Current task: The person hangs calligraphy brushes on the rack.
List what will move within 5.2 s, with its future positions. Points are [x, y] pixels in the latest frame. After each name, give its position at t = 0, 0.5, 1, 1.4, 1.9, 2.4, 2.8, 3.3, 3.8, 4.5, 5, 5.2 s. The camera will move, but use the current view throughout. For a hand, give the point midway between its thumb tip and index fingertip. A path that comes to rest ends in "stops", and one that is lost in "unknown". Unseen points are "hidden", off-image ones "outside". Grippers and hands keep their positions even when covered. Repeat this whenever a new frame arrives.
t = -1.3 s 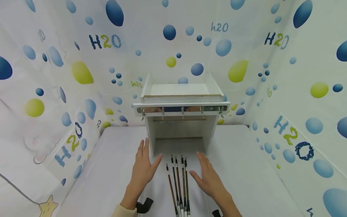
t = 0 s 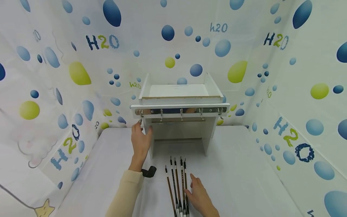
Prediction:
calligraphy brush with inscribed brown handle: [187, 192] [187, 192] [187, 192] [186, 190] [189, 188] [195, 178] [203, 166] [213, 157] [216, 155] [216, 154] [216, 149] [215, 147]
right hand: [183, 182] [182, 188] [181, 189] [181, 189] [185, 186] [191, 174] [199, 165] [209, 158] [212, 156] [212, 153] [211, 151] [211, 150]

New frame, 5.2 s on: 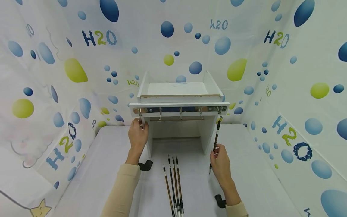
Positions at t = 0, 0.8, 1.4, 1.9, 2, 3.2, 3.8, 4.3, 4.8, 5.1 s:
calligraphy brush with inscribed brown handle: [215, 146] [214, 139] stops
right hand: [210, 149] [208, 143] [208, 142] [208, 140] [209, 140] [189, 156] [178, 175] [176, 178] [177, 179] [176, 181]

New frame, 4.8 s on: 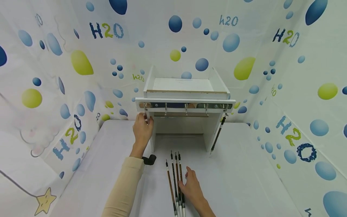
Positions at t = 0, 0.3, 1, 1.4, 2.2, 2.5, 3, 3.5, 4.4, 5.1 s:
calligraphy brush with brown handle and long white tip: [182, 185] [182, 185] [182, 185] [181, 185] [184, 183] [185, 181] [188, 176] [190, 172] [193, 163] [197, 156]
right hand: [179, 174] [179, 176] [177, 179] [176, 180] [179, 178] [181, 176] [183, 172] [185, 167] [188, 160] [191, 156]

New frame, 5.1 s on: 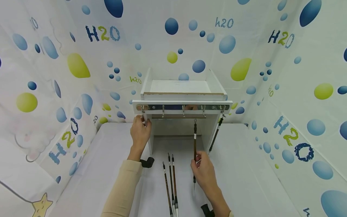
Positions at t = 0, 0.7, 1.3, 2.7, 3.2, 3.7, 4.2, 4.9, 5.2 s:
calligraphy brush with brown handle and long white tip: [195, 158] [201, 154] [201, 153] [200, 145] [200, 142] stops
right hand: [190, 158] [195, 154] [196, 153] [195, 148] [194, 145] [194, 145] [195, 144] [184, 159] [180, 167]

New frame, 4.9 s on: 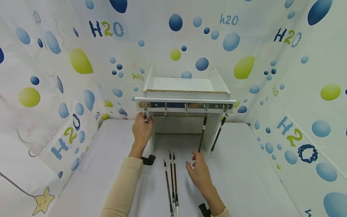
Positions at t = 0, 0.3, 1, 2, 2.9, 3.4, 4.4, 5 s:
calligraphy brush with reddish-brown handle: [176, 186] [176, 186] [176, 186] [175, 186] [177, 183] [178, 179] [182, 168] [183, 164]
right hand: [185, 157] [181, 166] [175, 179] [171, 186] [173, 184] [174, 180] [178, 168] [178, 165]

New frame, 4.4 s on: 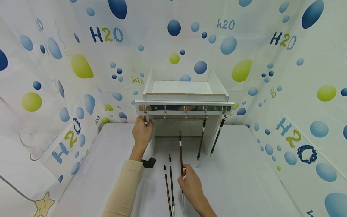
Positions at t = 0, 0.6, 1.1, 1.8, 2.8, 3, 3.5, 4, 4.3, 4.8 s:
calligraphy brush with reddish-brown handle: [182, 170] [183, 166] [184, 158] [185, 155] [185, 151] [185, 150] [184, 145] [184, 142] stops
right hand: [178, 171] [178, 167] [179, 161] [180, 158] [181, 154] [181, 154] [180, 150] [179, 146] stops

